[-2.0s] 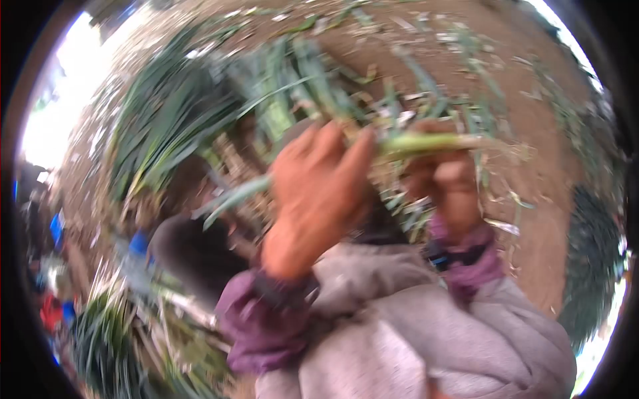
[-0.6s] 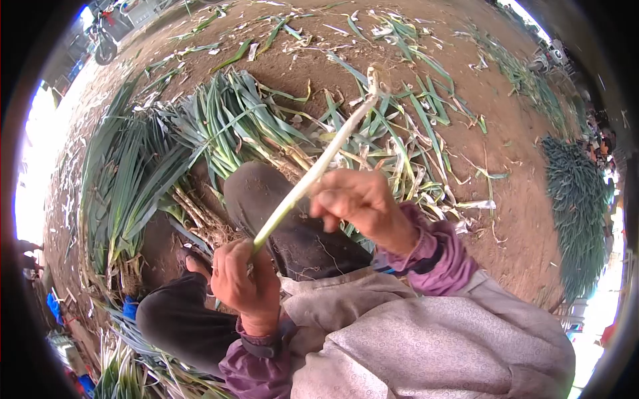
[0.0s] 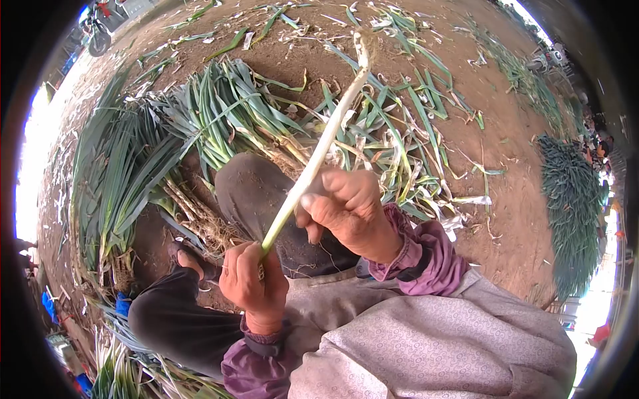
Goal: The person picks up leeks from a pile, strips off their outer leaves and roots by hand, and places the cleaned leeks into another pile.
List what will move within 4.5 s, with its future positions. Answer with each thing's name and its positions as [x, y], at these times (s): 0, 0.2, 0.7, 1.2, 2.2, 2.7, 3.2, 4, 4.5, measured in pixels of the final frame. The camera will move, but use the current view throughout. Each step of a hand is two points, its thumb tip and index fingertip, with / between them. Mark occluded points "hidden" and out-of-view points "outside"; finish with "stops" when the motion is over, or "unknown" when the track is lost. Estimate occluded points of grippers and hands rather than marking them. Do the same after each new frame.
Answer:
leek with long white stalk: [298, 192] [295, 194] [248, 196] [307, 206] [283, 218] hidden [208, 282] [242, 272] [247, 269]
left hand: [266, 246]/[261, 247] [274, 252]/[267, 251] [267, 243]/[256, 226] [297, 266]/[287, 251] [261, 274]/[259, 258] unknown
right hand: [306, 200]/[302, 213] [301, 204]/[298, 215] [307, 197]/[313, 195] [361, 102]/[358, 114] [390, 114]/[380, 113] [378, 173]/[381, 177] [309, 203]/[293, 169] [306, 239]/[323, 259] [308, 235]/[316, 260]

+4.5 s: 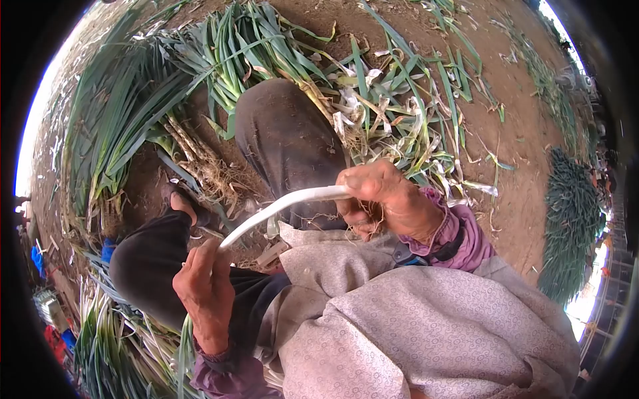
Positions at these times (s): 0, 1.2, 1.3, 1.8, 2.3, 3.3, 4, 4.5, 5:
leek with long white stalk: [262, 215] [228, 313] [230, 320] [223, 338] [240, 332] [236, 318] [227, 277] [208, 274] [211, 270]
left hand: [222, 255]/[216, 243] [299, 251]/[292, 237] [297, 254]/[289, 243] [287, 280]/[268, 261] [307, 313]/[305, 300] [240, 318]/[218, 309] [232, 298]/[257, 290] [208, 291]/[236, 281] [204, 285]/[227, 269]
right hand: [351, 180]/[350, 213] [319, 244]/[313, 261] [321, 247]/[304, 255] [304, 269]/[302, 267] [325, 284]/[333, 287] [301, 289]/[292, 299] [265, 292]/[274, 297] [277, 289]/[293, 295] [305, 294]/[319, 285]

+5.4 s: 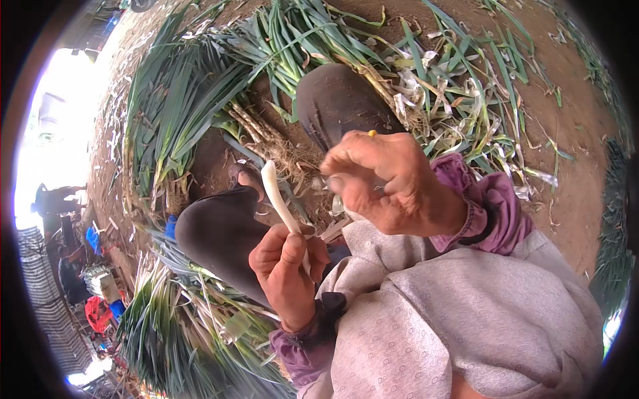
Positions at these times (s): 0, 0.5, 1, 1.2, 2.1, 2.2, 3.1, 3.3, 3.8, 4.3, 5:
leek with long white stalk: [291, 223] [316, 212] [328, 216] [322, 223] [318, 223] [328, 224] [446, 227] [431, 225] [421, 200] [403, 320] [319, 272]
left hand: [292, 232]/[308, 229] [320, 232]/[323, 227] [329, 235]/[341, 238] [321, 238]/[338, 233] [315, 239]/[321, 235] [323, 244]/[323, 234] [430, 234]/[434, 226] [418, 240]/[420, 230] [420, 213]/[420, 216] [395, 330]/[396, 305] [391, 341]/[406, 329]
right hand: [335, 185]/[337, 170] [340, 181]/[335, 166] [349, 171]/[340, 170] [347, 174]/[340, 178] [380, 108]/[389, 140] [354, 70]/[351, 87] [346, 20]/[352, 25] [360, 19]/[359, 27] [360, 26]/[363, 31] [387, 73]/[387, 83] [397, 106]/[400, 114]

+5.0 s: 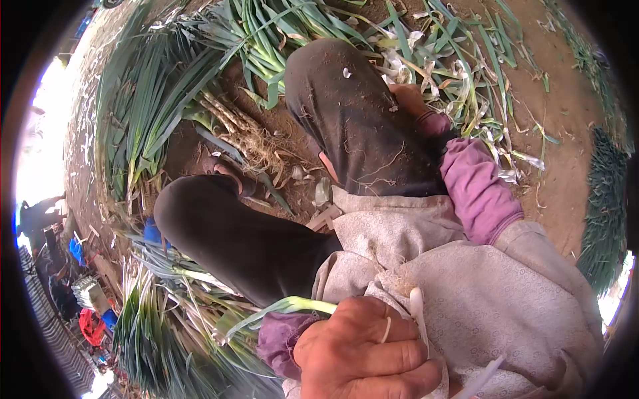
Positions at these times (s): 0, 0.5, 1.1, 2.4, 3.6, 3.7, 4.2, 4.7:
leek with long white stalk: [324, 307] [317, 206] [313, 199] [316, 218] [337, 354] [346, 358] [340, 354] [349, 211]
left hand: [413, 376]/[430, 365] [318, 224]/[321, 218] [317, 212]/[314, 209] [310, 236]/[312, 197] outside outside outside [345, 258]/[344, 222]
right hand: [385, 89]/[388, 97] [388, 107]/[393, 108] [404, 92]/[401, 92] [352, 255]/[356, 246] [398, 370]/[398, 357] [399, 369]/[399, 357] [396, 356]/[399, 341] [377, 264]/[387, 175]

